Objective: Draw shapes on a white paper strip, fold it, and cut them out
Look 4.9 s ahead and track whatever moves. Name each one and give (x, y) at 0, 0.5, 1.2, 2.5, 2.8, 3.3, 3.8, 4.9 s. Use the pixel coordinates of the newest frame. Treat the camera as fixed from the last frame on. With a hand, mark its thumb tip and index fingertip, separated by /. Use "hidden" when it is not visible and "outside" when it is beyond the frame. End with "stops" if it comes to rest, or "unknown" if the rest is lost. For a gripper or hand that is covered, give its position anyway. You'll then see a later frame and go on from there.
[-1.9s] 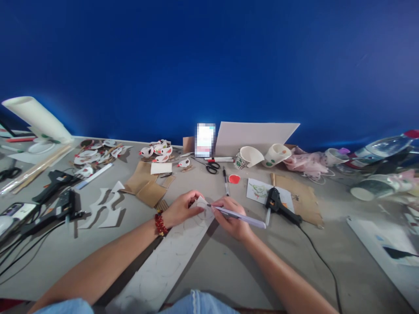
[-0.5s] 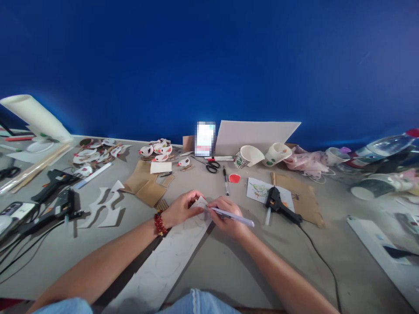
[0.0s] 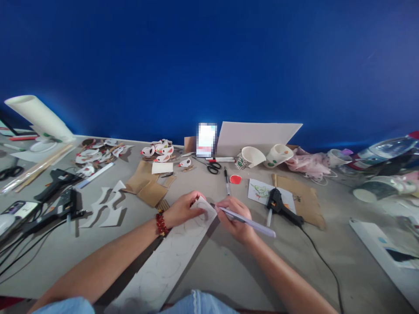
lavender pen: (246, 222) (239, 218) (236, 221) (238, 220) (233, 219) (241, 216) (240, 216) (244, 215)

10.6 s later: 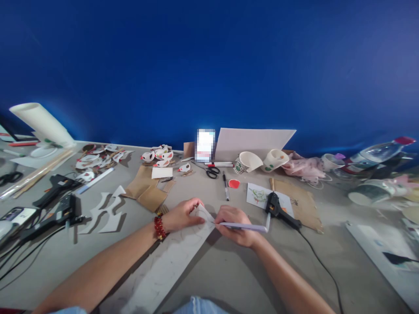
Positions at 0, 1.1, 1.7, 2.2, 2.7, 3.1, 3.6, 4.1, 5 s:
long white paper strip: (169, 259) (205, 215) (229, 239) (233, 236) stops
lavender pen: (240, 226) (239, 223) (253, 217) (226, 214) (225, 217) stops
left hand: (208, 222)/(203, 212) (170, 176)/(168, 174) (189, 213)/(188, 207) (195, 217)/(192, 212) stops
right hand: (219, 225)/(218, 228) (218, 213)/(215, 199) (232, 205)/(224, 198) (202, 208)/(202, 209) (200, 211)/(199, 211) (199, 211)/(197, 211) (199, 211)/(197, 211) (199, 212)/(197, 212) (203, 216)/(197, 211)

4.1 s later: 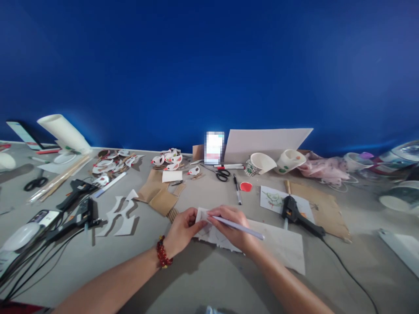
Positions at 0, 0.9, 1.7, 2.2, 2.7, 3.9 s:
long white paper strip: (248, 238) (248, 240) (247, 246) (249, 251) (250, 252) (251, 255)
right hand: (211, 217)/(209, 217) (216, 221)/(209, 215) (218, 222)/(208, 216) (218, 226)/(207, 220) (220, 227)/(209, 221) (219, 229)/(209, 224)

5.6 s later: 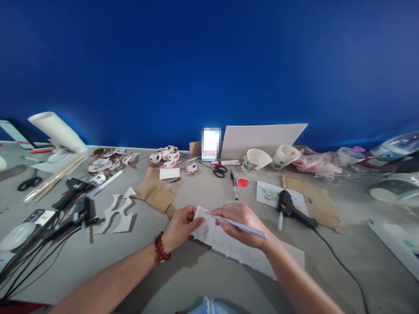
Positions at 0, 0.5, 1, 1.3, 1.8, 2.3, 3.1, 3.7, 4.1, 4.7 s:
long white paper strip: (244, 244) (244, 244) (243, 242) (243, 244) (245, 244) (239, 225) (239, 226) (239, 227) (240, 228) (242, 232)

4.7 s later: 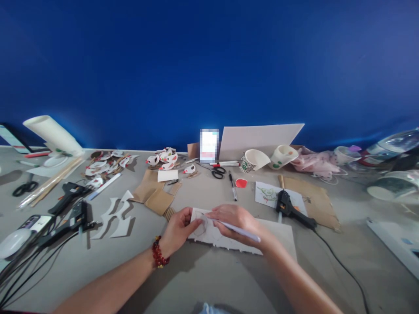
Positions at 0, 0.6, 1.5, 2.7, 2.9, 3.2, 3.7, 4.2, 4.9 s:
long white paper strip: (241, 234) (245, 238) (233, 222) (234, 224) (234, 224) (234, 224) (235, 226) (235, 227) (236, 229)
lavender pen: (234, 228) (232, 230) (231, 233) (231, 239) (231, 238) (230, 237) (231, 239) (232, 244) (234, 248)
left hand: (203, 219)/(200, 219) (204, 222)/(200, 222) (196, 215)/(191, 216) (197, 216)/(194, 216) (198, 216)/(195, 215) (198, 217)/(194, 215) (199, 217)/(193, 221) (197, 215)/(191, 223) (197, 214)/(192, 224)

